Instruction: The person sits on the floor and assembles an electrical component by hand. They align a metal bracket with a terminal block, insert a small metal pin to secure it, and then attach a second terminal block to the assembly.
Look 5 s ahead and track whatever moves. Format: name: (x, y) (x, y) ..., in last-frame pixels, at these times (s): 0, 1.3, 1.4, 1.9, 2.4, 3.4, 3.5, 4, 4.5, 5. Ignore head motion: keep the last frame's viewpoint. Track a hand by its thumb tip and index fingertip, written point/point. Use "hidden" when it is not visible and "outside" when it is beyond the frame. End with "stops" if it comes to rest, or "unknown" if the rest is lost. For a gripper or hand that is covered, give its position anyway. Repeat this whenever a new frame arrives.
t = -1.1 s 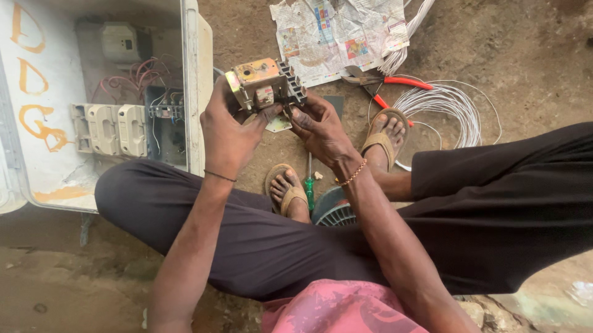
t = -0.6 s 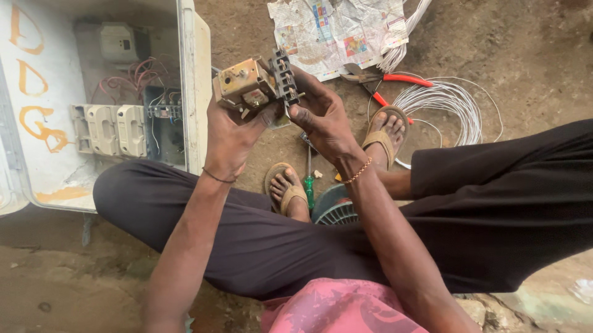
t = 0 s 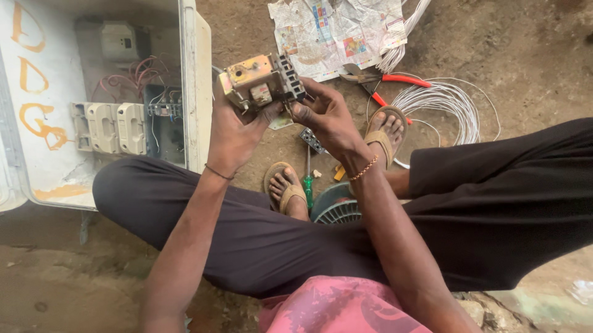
metal bracket coil assembly with contact strip: (259, 84) (269, 85) (270, 86) (261, 83) (262, 82) (270, 70) (270, 71) (273, 83) (269, 82) (273, 77)
left hand: (280, 106)/(265, 80) (283, 109)/(262, 77) (284, 111)/(261, 77) (274, 106)/(262, 84) (277, 105)/(275, 88) (286, 100)/(255, 68) (288, 103)/(255, 68) (299, 112)/(251, 69) (300, 110)/(246, 66) (283, 107)/(258, 71)
right hand: (293, 110)/(286, 80) (314, 91)/(303, 87) (312, 90)/(302, 88) (299, 95)/(298, 79) (306, 84)/(305, 81) (302, 99)/(309, 68) (301, 99)/(307, 70) (292, 106)/(302, 74) (296, 102)/(298, 77) (297, 100)/(307, 76)

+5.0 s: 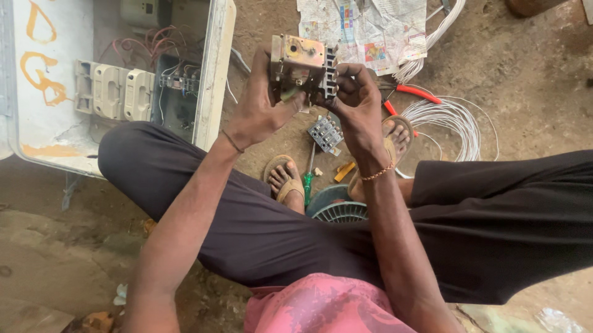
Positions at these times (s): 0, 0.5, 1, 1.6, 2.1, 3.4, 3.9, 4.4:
metal bracket coil assembly with contact strip: (302, 67) (299, 69) (304, 68) (295, 63) (258, 63) (285, 98) (290, 104) (285, 99)
black terminal block with metal contacts: (325, 133) (325, 133) (325, 133) (325, 133) (325, 133) (392, 89) (380, 91) (388, 57)
left hand: (306, 98)/(289, 58) (308, 99)/(274, 46) (311, 95)/(286, 59) (301, 87)/(290, 61) (281, 87)/(270, 63) (302, 113)/(278, 81) (301, 118)/(279, 87) (295, 114)/(272, 86)
right hand: (322, 93)/(334, 71) (318, 97)/(329, 69) (321, 95)/(334, 73) (324, 98)/(335, 62) (334, 103)/(343, 88) (460, 96)/(415, 72) (418, 82)/(403, 76) (440, 75)/(419, 41)

